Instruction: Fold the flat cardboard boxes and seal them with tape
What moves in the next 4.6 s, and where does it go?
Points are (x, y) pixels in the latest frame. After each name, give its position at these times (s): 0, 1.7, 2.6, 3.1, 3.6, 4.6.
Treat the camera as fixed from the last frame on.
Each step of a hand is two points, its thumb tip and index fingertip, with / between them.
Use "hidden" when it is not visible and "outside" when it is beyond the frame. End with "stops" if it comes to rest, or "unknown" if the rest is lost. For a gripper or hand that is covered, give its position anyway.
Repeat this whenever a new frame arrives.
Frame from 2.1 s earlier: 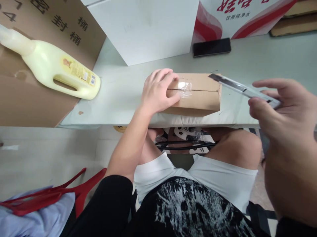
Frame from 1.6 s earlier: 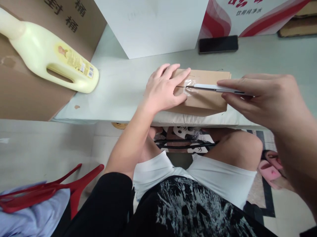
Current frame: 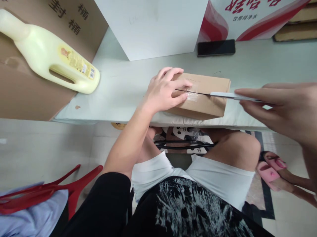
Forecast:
small brown cardboard box: (199, 96) (197, 106) (196, 131) (184, 158) (177, 165) (184, 143)
left hand: (185, 96)/(190, 86) (160, 117)/(154, 108) (93, 144)/(137, 137) unknown
right hand: (247, 100)/(239, 93) (219, 125)/(221, 104) (228, 144)/(225, 137) (233, 159)/(253, 143) (202, 171)/(203, 154) (220, 181)/(204, 164)

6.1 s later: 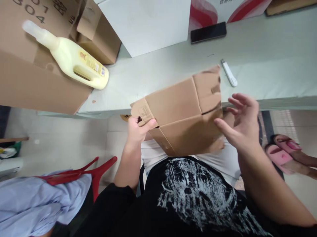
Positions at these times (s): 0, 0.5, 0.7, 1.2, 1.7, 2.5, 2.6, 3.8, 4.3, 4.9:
small brown cardboard box: (181, 115) (183, 111) (182, 103) (196, 89) outside outside stops
brown cardboard box with torn flap: (99, 34) (99, 34) (99, 34) (99, 34) (99, 34) (99, 34) (99, 34) (96, 33) (81, 12) outside
left hand: (155, 120)/(148, 113) (135, 107)/(139, 109) (162, 115)/(155, 105) (178, 92)/(169, 89) (170, 90)/(171, 90) (178, 96)/(177, 96) (179, 96)/(177, 96) (106, 49)/(91, 34) (106, 31)/(79, 16) (74, 40)/(14, 10)
right hand: (212, 122)/(230, 96) (211, 126)/(208, 114) (206, 121)/(208, 111) (209, 122)/(207, 119) (299, 64)/outside (287, 15)/(294, 16) (250, 51)/(254, 47) (190, 96)/(188, 93) stops

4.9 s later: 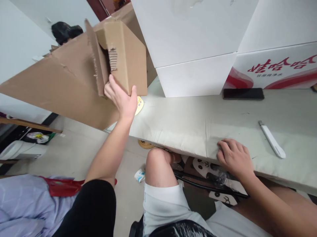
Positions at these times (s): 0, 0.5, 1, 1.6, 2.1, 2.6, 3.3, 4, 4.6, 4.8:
white utility knife: (272, 140) (272, 140) (272, 140) (272, 140) (272, 140) (272, 140) (272, 140) (272, 140) (280, 142) (297, 136)
brown cardboard box with torn flap: (119, 59) (219, 127) (224, 135) (219, 149) (221, 159) (219, 170) (222, 148) (224, 145) stops
left hand: (135, 88)/(112, 73) (201, 145)/(209, 130) (196, 146)/(202, 135) (197, 153)/(197, 132) (201, 157)/(196, 132) (182, 138)/(193, 142) (192, 130)/(192, 128) (217, 144)/(215, 128) (220, 150)/(214, 128) (213, 139)/(214, 127)
right hand: (221, 148)/(219, 144) (233, 149)/(232, 147) (245, 145)/(254, 128) (239, 149)/(235, 134) (251, 157)/(248, 132) (243, 180)/(255, 149) (243, 154)/(254, 129) (242, 148)/(238, 132) (276, 143)/(268, 144) (305, 142)/(288, 150)

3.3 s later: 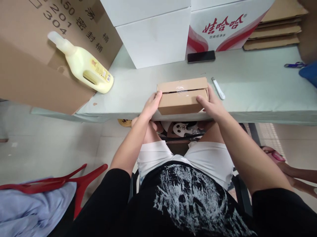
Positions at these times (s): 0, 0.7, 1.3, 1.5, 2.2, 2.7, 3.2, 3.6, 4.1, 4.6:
white utility knife: (218, 88) (218, 88) (220, 89) (225, 79) (191, 85) (190, 86) (191, 86) (190, 85) (196, 85) (207, 88)
left hand: (160, 89)/(163, 92) (179, 95)/(178, 85) (182, 99)/(177, 85) (176, 93)/(177, 83) stops
right hand: (196, 97)/(202, 80) (196, 95)/(193, 85) (217, 90)/(214, 94) (228, 81)/(222, 91) (201, 82)/(200, 87) (198, 82)/(197, 87) (200, 83)/(201, 89) (201, 83)/(200, 90) (208, 84)/(207, 89) unknown

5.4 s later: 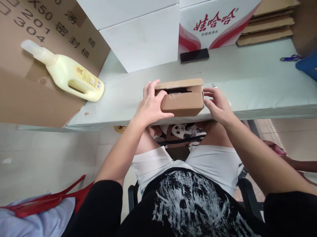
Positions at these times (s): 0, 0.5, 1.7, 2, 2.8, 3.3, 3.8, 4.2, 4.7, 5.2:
brown cardboard box with torn flap: (180, 98) (168, 92) (173, 115) (177, 115) (185, 76) (177, 96) (179, 101) (178, 114) (173, 119) (176, 119)
left hand: (173, 113)/(166, 98) (146, 110)/(137, 100) unknown
right hand: (202, 100)/(200, 91) (201, 107)/(198, 97) (230, 123)/(195, 122) (201, 118)/(206, 111) (195, 118)/(196, 118) (195, 121)/(194, 118) (201, 114)/(203, 120) (197, 119)/(198, 118) (204, 120)/(207, 106) (208, 126)/(201, 126)

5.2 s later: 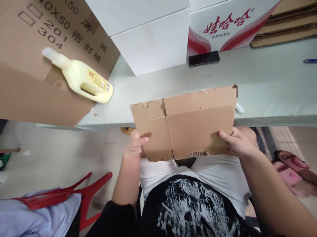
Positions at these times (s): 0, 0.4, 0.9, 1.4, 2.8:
brown cardboard box with torn flap: (184, 124) (183, 119) (194, 132) outside outside
right hand: (219, 133)/(211, 132) (220, 134)/(208, 127) (228, 148)/(215, 144) (299, 126)/(283, 121) (250, 65)/(252, 65)

